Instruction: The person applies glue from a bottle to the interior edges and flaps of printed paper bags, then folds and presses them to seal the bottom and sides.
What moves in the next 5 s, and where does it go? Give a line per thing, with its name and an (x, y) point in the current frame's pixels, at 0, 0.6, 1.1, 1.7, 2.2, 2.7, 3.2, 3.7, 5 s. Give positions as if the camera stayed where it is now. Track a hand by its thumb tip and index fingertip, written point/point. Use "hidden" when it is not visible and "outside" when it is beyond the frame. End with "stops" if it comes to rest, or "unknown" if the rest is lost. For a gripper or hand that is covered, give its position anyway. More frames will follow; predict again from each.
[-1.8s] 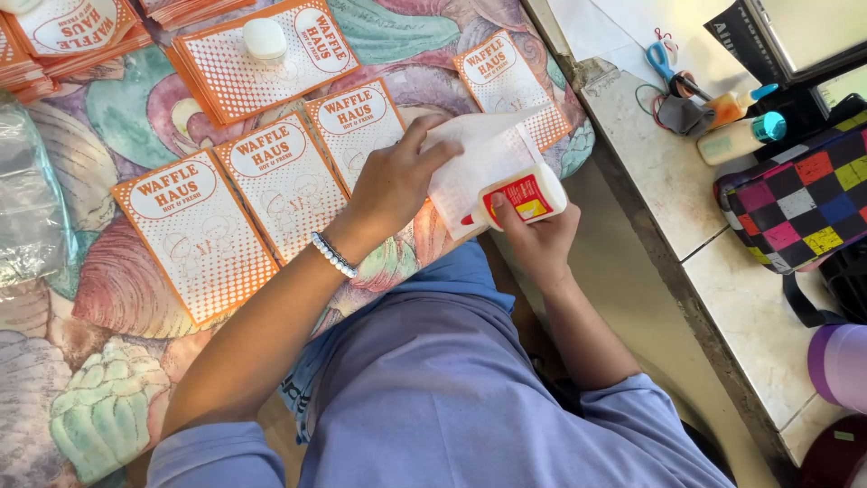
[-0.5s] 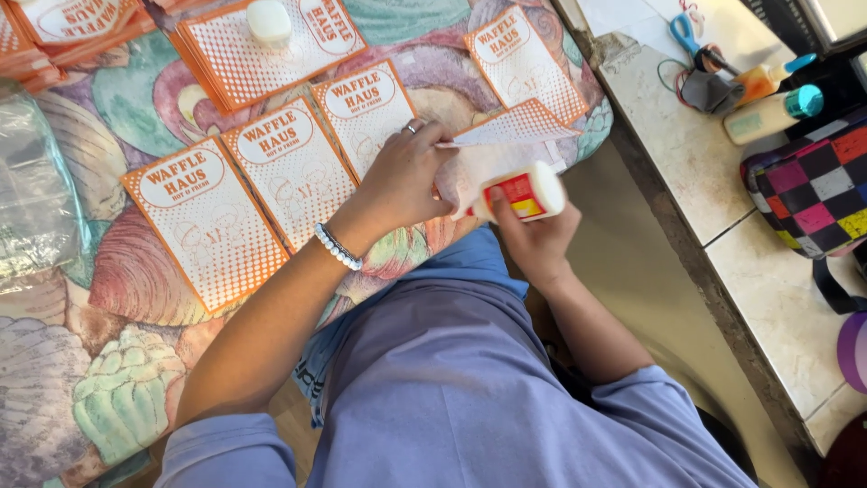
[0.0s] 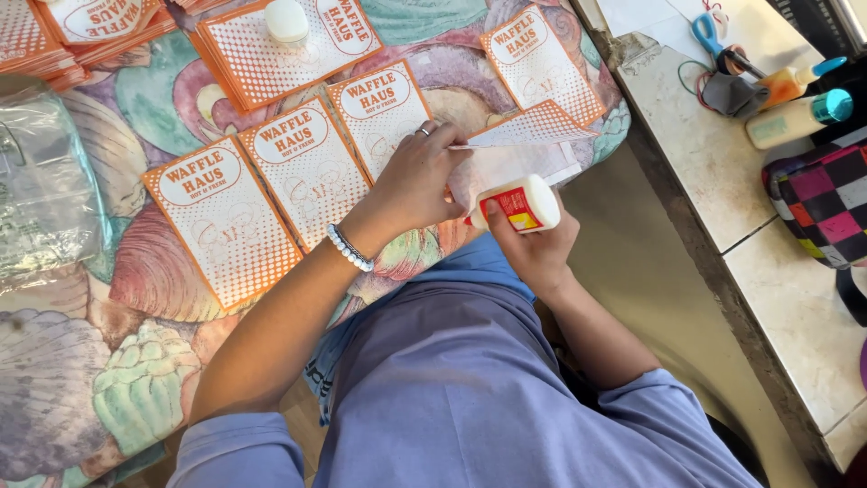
white glue bottle with red tip: (518, 206) (561, 190) (593, 177) (616, 167) (624, 166) (637, 164) (643, 162) (625, 165) (733, 178)
left hand: (458, 208)/(471, 158) (456, 208)/(471, 158) (457, 210)/(469, 158) (455, 209)/(469, 157) (457, 208)/(468, 155) (456, 209)/(469, 156) (456, 210)/(468, 155) (456, 210)/(470, 154) (508, 153)/(511, 106)
right hand: (492, 206)/(518, 202) (535, 189)/(554, 189) (567, 174)/(587, 176) (592, 160)/(616, 153) (605, 160)/(630, 151) (617, 155)/(639, 149) (623, 154)/(647, 147) (605, 156)/(628, 150) (731, 179)/(777, 179)

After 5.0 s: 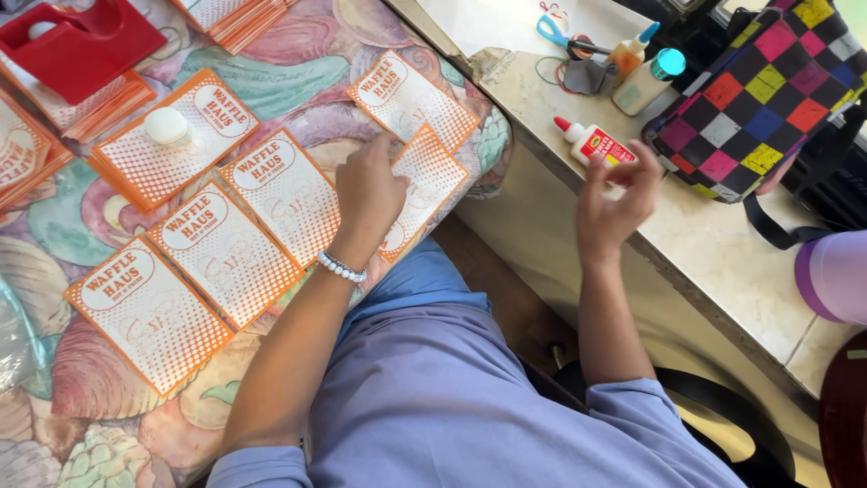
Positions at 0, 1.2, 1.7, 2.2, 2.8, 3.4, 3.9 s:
orange and white Waffle Haus paper bag: (423, 187) (367, 285) (312, 293) (299, 273) (304, 264) (308, 271) (310, 269)
left hand: (406, 182)/(394, 141) (315, 267)/(305, 264) (293, 261)/(285, 265) (224, 303)/(219, 273) (226, 272)/(218, 267) (226, 280)/(216, 278) (224, 279)/(218, 277)
right hand: (598, 153)/(634, 143) (400, 238)/(450, 137) (305, 258)/(314, 252) (340, 244)/(323, 151) (365, 210)/(372, 133) (360, 214)/(365, 130) (363, 211)/(367, 128)

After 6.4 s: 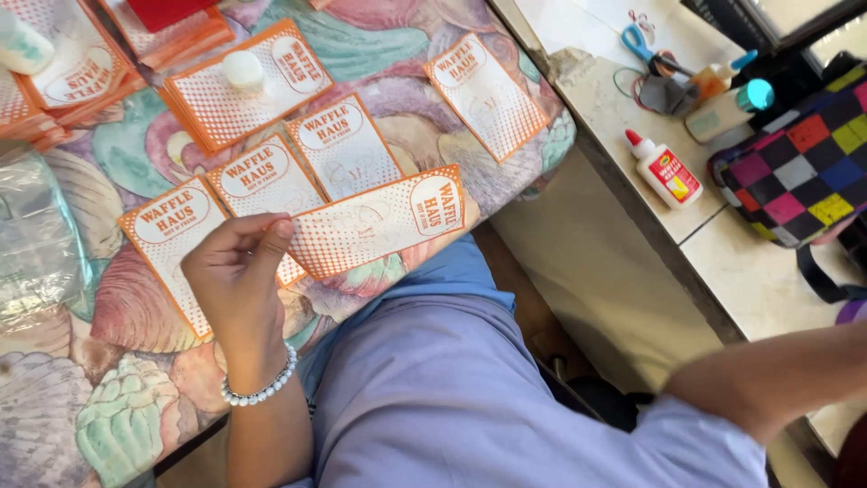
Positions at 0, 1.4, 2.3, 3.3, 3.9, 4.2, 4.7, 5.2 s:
orange and white Waffle Haus paper bag: (375, 222) (264, 287) (333, 243) (353, 180) (443, 132) (430, 152) (515, 71) (473, 91)
left hand: (291, 215)/(280, 211) (315, 235)/(312, 234) (287, 233)/(279, 229) (278, 214)/(276, 212) (366, 177)/(356, 158) (402, 147)/(399, 144) (381, 122)/(377, 113) (491, 160)/(459, 116)
right hand: (847, 210)/(841, 224) (316, 237)/(314, 236) (427, 168)/(469, 74) (416, 235)/(413, 194) (492, 144)/(490, 101) (499, 158)/(497, 119) (575, 82)/(582, 69) (517, 79)/(518, 67)

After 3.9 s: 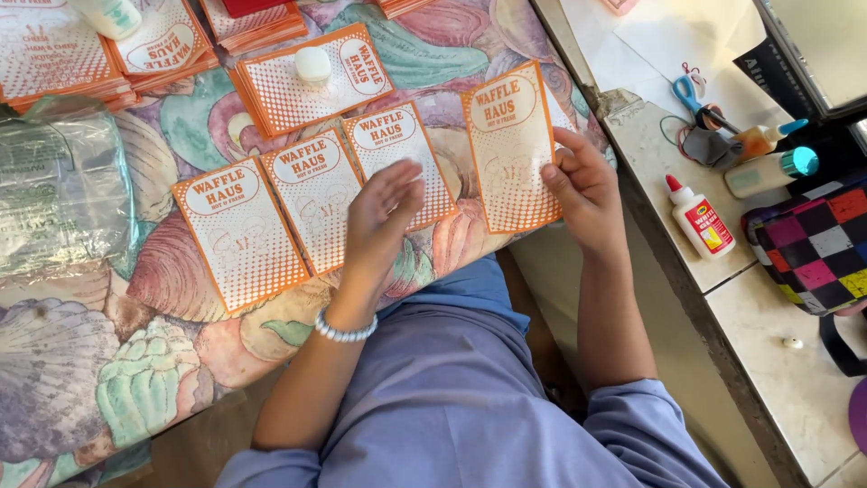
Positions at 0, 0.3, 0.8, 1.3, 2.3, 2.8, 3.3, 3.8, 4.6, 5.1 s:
white glue bottle with red tip: (702, 224) (702, 224) (702, 224) (702, 224) (702, 224) (702, 224) (702, 224) (702, 224) (726, 221) (599, 207)
orange and white Waffle Haus paper bag: (513, 149) (508, 167) (586, 102) (534, 116) (546, 119) stops
orange and white Waffle Haus paper bag: (401, 156) (401, 156) (401, 156) (401, 156) (402, 154) (423, 149) (436, 163) (463, 145) (460, 134) (462, 138)
left hand: (423, 181)/(410, 161) (466, 158)/(462, 155) (451, 131)/(447, 122) (534, 182)/(510, 136) (428, 218)/(427, 216) (453, 194)/(452, 190) (425, 204)/(422, 156) (425, 218)/(443, 186) (438, 214)/(475, 171) (436, 221)/(477, 178)
right hand: (545, 167)/(549, 126) (551, 182)/(554, 144) (633, 120)/(642, 108) (573, 109)/(574, 98) (509, 210)/(513, 190) (463, 196)/(485, 143) (489, 195)/(502, 160) (550, 213)/(603, 158) (717, 230)/(735, 218) (617, 197)/(582, 184)

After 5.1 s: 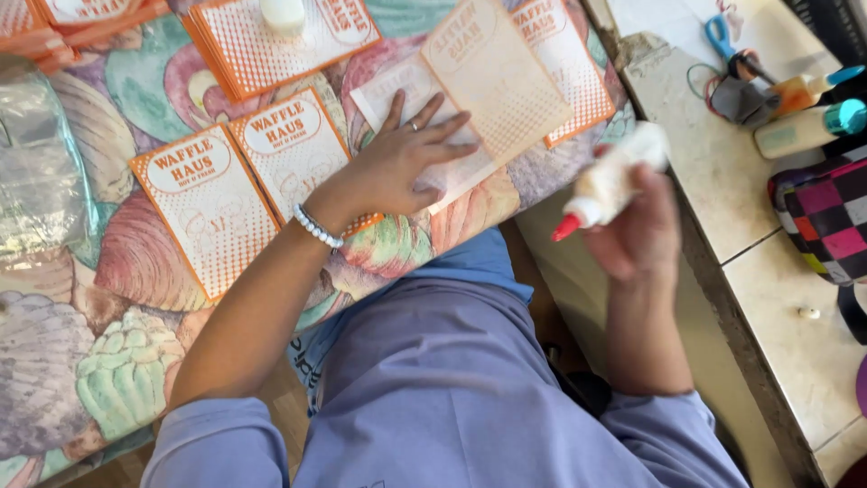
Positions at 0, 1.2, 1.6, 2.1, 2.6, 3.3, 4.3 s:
white glue bottle with red tip: (616, 180) (495, 175) (494, 178) (516, 167) (539, 164) (500, 182) (653, 146)
left hand: (433, 194)/(478, 145) (431, 204)/(454, 141) (430, 203)/(455, 140) (428, 205)/(455, 142) (427, 202)/(472, 123) (430, 200)/(477, 128) (411, 147)/(431, 119)
right hand: (638, 170)/(598, 153) (475, 174)/(500, 173) (476, 173)/(496, 177) (504, 159)/(525, 160) (524, 154)/(543, 152) (483, 179)/(509, 169) (649, 139)/(690, 146)

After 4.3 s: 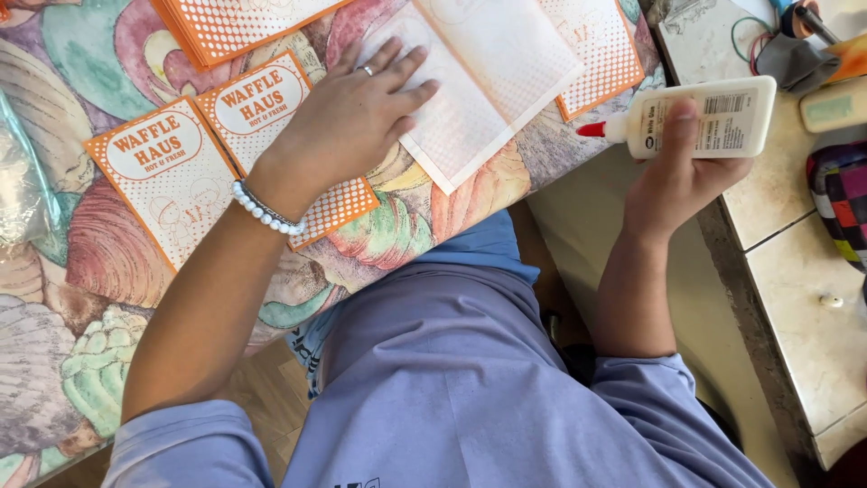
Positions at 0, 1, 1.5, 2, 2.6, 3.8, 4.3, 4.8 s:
white glue bottle with red tip: (694, 121) (504, 182) (486, 181) (508, 170) (508, 170) (513, 173) (550, 156) (596, 126)
orange and white Waffle Haus paper bag: (467, 75) (424, 87) stops
left hand: (411, 119)/(434, 84) (415, 165)/(438, 143) (415, 188)/(428, 145) stops
right hand: (687, 111)/(734, 119) (473, 178)/(500, 154) (458, 178)/(476, 169) (478, 164)/(502, 160) (478, 163)/(495, 164) (487, 165)/(499, 169) (525, 144)/(537, 149) (577, 108)/(592, 106)

